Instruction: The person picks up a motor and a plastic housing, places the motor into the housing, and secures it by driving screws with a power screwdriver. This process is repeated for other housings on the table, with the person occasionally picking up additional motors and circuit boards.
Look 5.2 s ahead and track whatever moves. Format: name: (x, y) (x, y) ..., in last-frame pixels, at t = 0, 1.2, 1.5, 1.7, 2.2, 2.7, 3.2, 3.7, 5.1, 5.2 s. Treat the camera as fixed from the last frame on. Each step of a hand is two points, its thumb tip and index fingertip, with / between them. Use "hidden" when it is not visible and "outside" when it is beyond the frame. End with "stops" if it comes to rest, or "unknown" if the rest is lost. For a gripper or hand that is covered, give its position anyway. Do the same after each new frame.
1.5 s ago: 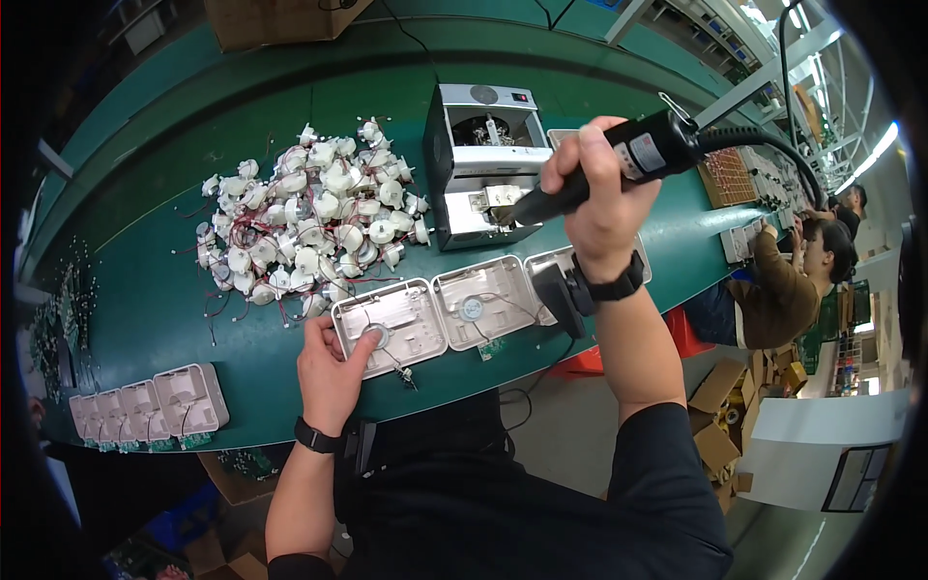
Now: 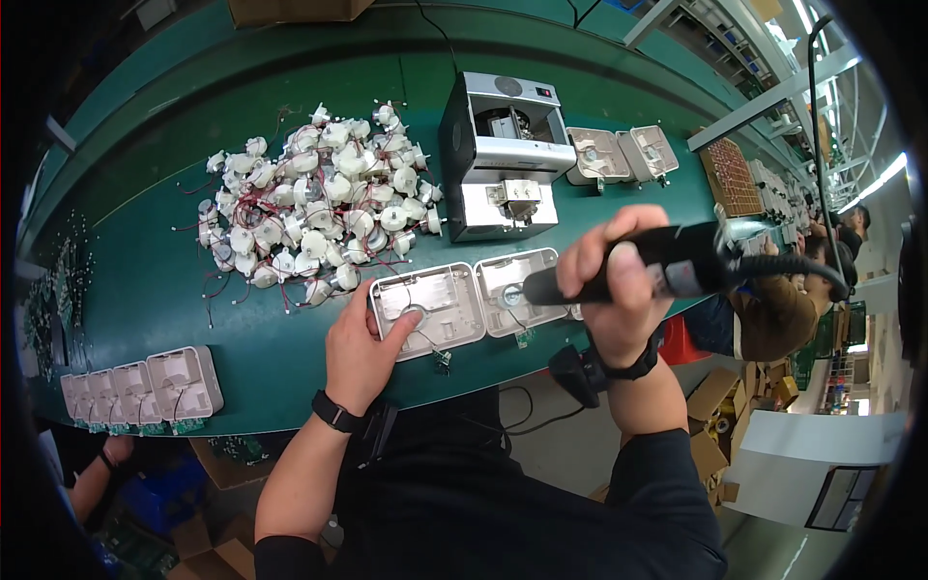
black power screwdriver: (638, 268) (627, 257) (552, 291) (547, 299) (629, 188) (490, 310) (515, 322) (320, 356) (580, 271) (574, 270)
white plastic housing: (428, 310) (456, 306) (455, 309) (455, 306) (452, 310) (416, 315) (426, 314) (506, 283) (625, 262) (625, 262)
white plastic housing: (518, 291) (518, 291) (518, 291) (518, 291) (518, 291) (518, 291) (518, 291) (624, 268) (673, 240) (673, 240)
white plastic housing: (663, 268) (663, 268) (663, 268) (663, 268) (663, 268) (663, 268) (663, 268) (663, 268) (738, 223) (752, 227)
left hand: (417, 317)/(376, 284) (448, 308)/(406, 277) (451, 309)/(407, 277) (453, 309)/(408, 277) (452, 321)/(407, 270) (449, 324)/(405, 272) (442, 367)/(408, 292) (401, 429)/(392, 393) (590, 346)/(578, 310) (589, 346)/(576, 310)
right hand: (612, 247)/(617, 223) (599, 233)/(602, 210) (514, 289)/(528, 258) (500, 297)/(517, 264) (608, 160)/(613, 146) (427, 324)/(446, 283) (428, 355)/(462, 291) (491, 312)/(544, 264) (729, 225)/(732, 230) (733, 223)/(737, 226)

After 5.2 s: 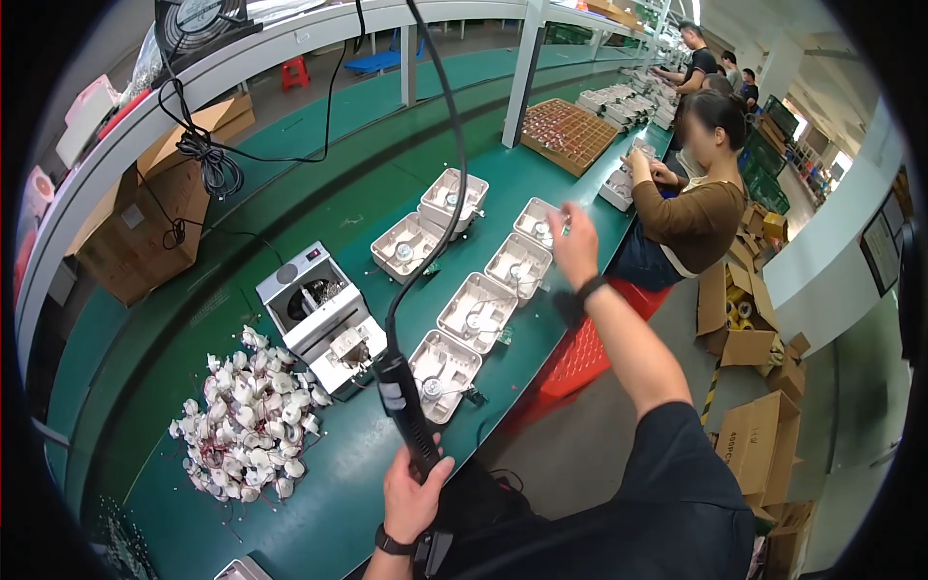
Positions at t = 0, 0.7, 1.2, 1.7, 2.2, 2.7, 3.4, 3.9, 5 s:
black power screwdriver: (406, 410) (307, 558) (328, 552) (369, 505) (403, 485) (379, 481) (374, 369) (302, 441) (302, 441)
white plastic housing: (439, 376) (449, 356) (488, 303) (385, 415) stops
white plastic housing: (477, 312) (492, 303) (528, 272) (444, 355) stops
white plastic housing: (518, 265) (532, 259) (563, 246) (470, 340) stops
white plastic housing: (538, 222) (538, 222) (586, 227) (489, 321) stops
white plastic housing: (244, 571) (244, 571) (244, 571) (244, 571) (381, 501) (369, 495) stops
white plastic housing: outside outside outside outside (323, 554) (321, 538) (340, 525) stops
white plastic housing: outside outside outside outside (292, 570) (293, 558) (314, 547) stops
white plastic housing: hidden hidden hidden hidden outside (256, 578) (280, 575) stops
left hand: (449, 464)/(428, 439) (383, 577)/(358, 549) (400, 579)/(373, 553) (422, 529)/(375, 501) outside outside (243, 568)/(237, 565) (200, 516)/(190, 502) (188, 527)/(193, 521)
right hand: (551, 214)/(562, 208) (424, 441)/(419, 400) (464, 375)/(461, 335) (392, 478)/(371, 447) (403, 455)/(403, 431) (383, 450)/(387, 429) (364, 338)/(372, 322) (317, 418)/(303, 383) (258, 456)/(264, 442)

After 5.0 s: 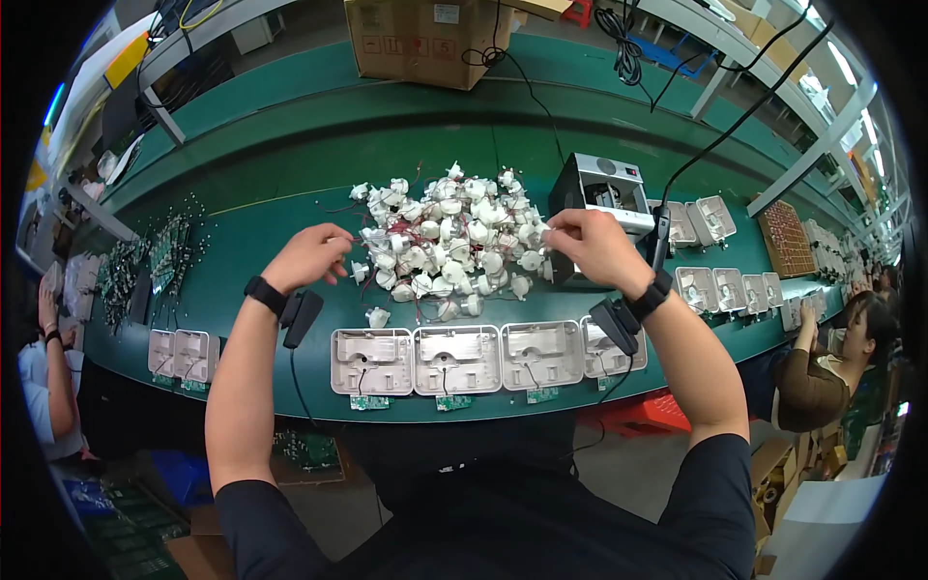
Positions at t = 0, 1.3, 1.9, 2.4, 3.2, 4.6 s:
small white motor with wires: hidden (620, 349) (609, 325) (550, 374) (555, 367) (604, 333)
small white motor with wires: hidden hidden (348, 238) hidden hidden (523, 402)
small white motor with wires: hidden hidden (329, 251) hidden hidden (492, 425)
left hand: (350, 243)/(353, 245) (351, 251)/(344, 212) (325, 225)/(348, 209) (558, 375)/(564, 362) (541, 367)/(555, 369) (513, 405)/(535, 390)
right hand: (549, 236)/(553, 233) (601, 362)/(596, 339) (588, 338)/(587, 298) (571, 381)/(548, 347) (564, 390)/(564, 355) (606, 346)/(609, 332)

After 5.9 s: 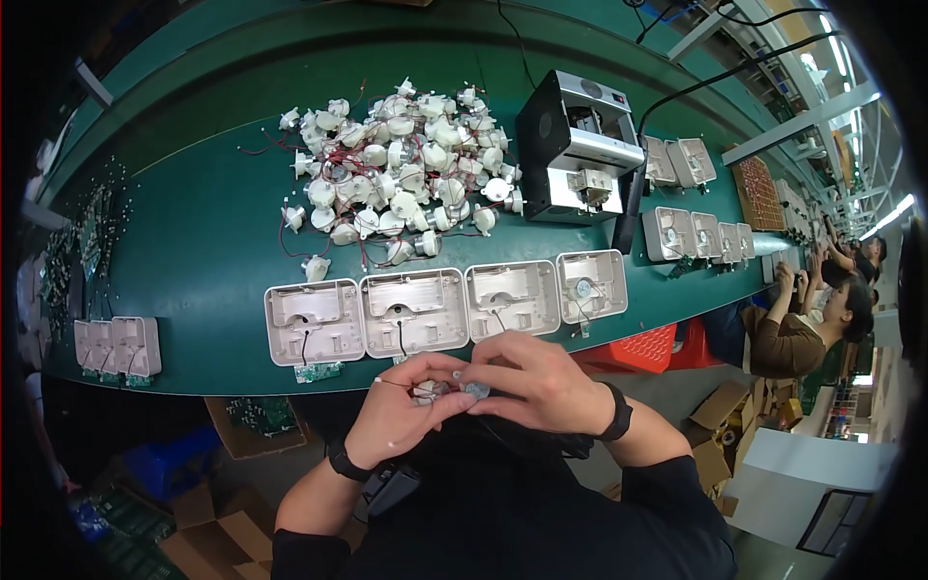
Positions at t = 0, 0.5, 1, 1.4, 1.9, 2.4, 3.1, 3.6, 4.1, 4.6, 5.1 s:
small white motor with wires: (473, 390) (516, 348) (523, 321) (500, 309) stops
small white motor with wires: (426, 391) (423, 401) (253, 425) (320, 393) (369, 386) (395, 395) (400, 403) (396, 339) (399, 330) (401, 321) (401, 321)
small white motor with wires: hidden hidden hidden (315, 425) (343, 410) (359, 413) (359, 431) (317, 429) (330, 425) (369, 425) (378, 437)
left hand: (465, 399)/(462, 364) (451, 402)/(447, 376) (223, 406)/(242, 391) (320, 399)/(321, 362) (370, 404)/(369, 365) (389, 408)/(388, 374) (407, 422)/(374, 384) (321, 426)/(311, 399) (344, 437)/(330, 394) (397, 433)/(374, 393) (383, 451)/(386, 404)
right hand: (481, 404)/(470, 371) (523, 363)/(517, 351) (530, 331)/(522, 311) (508, 325)/(495, 313) (512, 325)/(499, 315) (509, 314)/(506, 295) (407, 418)/(399, 385) (393, 363)/(388, 347) (386, 357)/(381, 342) (345, 402)/(348, 397) (355, 380)/(366, 394)

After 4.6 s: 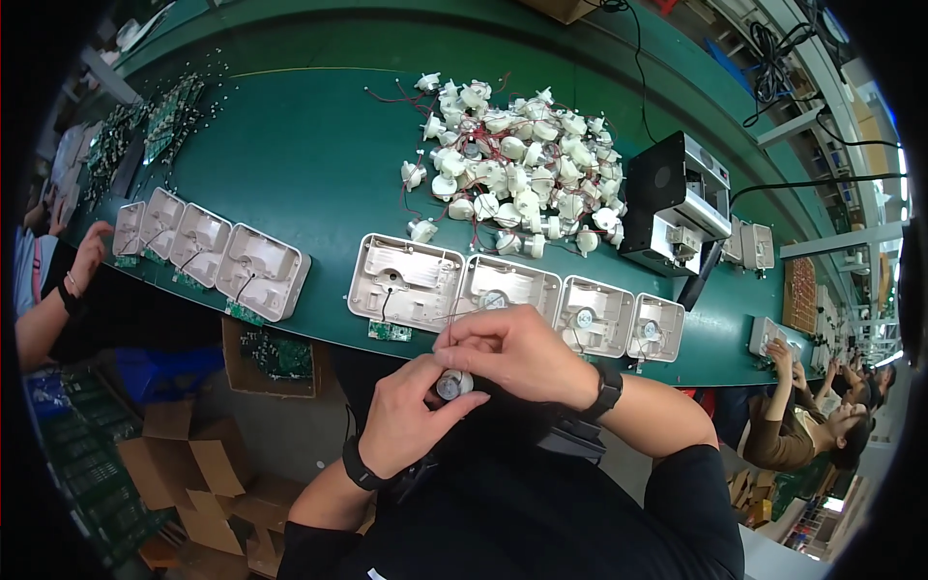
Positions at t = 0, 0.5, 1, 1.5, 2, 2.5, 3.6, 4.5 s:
black power screwdriver: (700, 275) (700, 275) (700, 275) (700, 275) (700, 275) (763, 261) (793, 230) (753, 316)
white plastic housing: (406, 283) (406, 283) (406, 283) (406, 283) (406, 283) (415, 272) (416, 265) (406, 259)
small white motor with wires: (452, 384) (474, 395) (464, 376) (394, 286) (387, 267) (402, 270) (406, 263) (394, 255)
left hand: (473, 400)/(462, 355) (469, 411)/(485, 366) (462, 399)/(464, 355) (391, 308)/(395, 276) (383, 281)/(392, 244) (399, 284)/(372, 229) (410, 271)/(386, 210) (398, 255)/(376, 226)
right hand: (445, 354)/(443, 350) (477, 331)/(477, 348) (473, 353)/(471, 358) (598, 347)/(606, 312) (730, 228)/(729, 225) (774, 226)/(768, 225) (781, 203)/(780, 201) (744, 296)/(755, 292)

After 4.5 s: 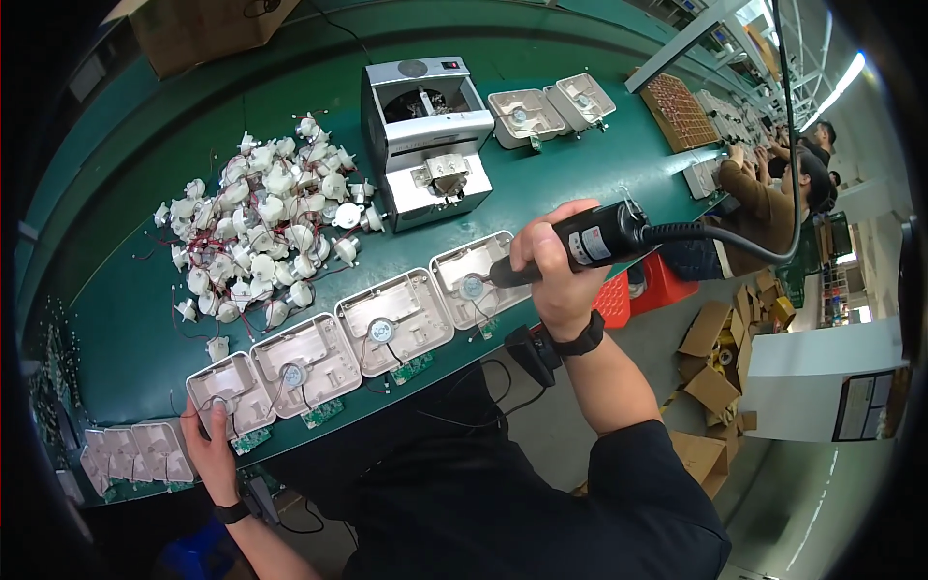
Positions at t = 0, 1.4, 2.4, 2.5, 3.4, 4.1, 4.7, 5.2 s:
black power screwdriver: (573, 244) (548, 203) (533, 123) (560, 165) (514, 232) (537, 271) (490, 264) (500, 179)
white plastic housing: (231, 397) (251, 385) (283, 371) (284, 371) (277, 376) (305, 362) (299, 364) (323, 357)
small white motor with wires: (218, 405) (238, 394) (270, 382) (272, 383) (263, 388) (292, 372) (286, 374) (310, 367)
left hand: (215, 407)/(195, 390) (235, 396)/(212, 378) (266, 385)/(239, 367) (267, 385)/(240, 366) (262, 391)/(234, 370) (291, 378)/(253, 355) (287, 379)/(251, 356) (310, 372)/(270, 348)
right hand: (536, 231)/(553, 212) (527, 181)/(539, 160) (508, 99)/(519, 87) (537, 136)/(547, 117) (480, 213)/(496, 192) (512, 243)/(528, 209) (468, 249)/(484, 222) (496, 143)/(506, 122)

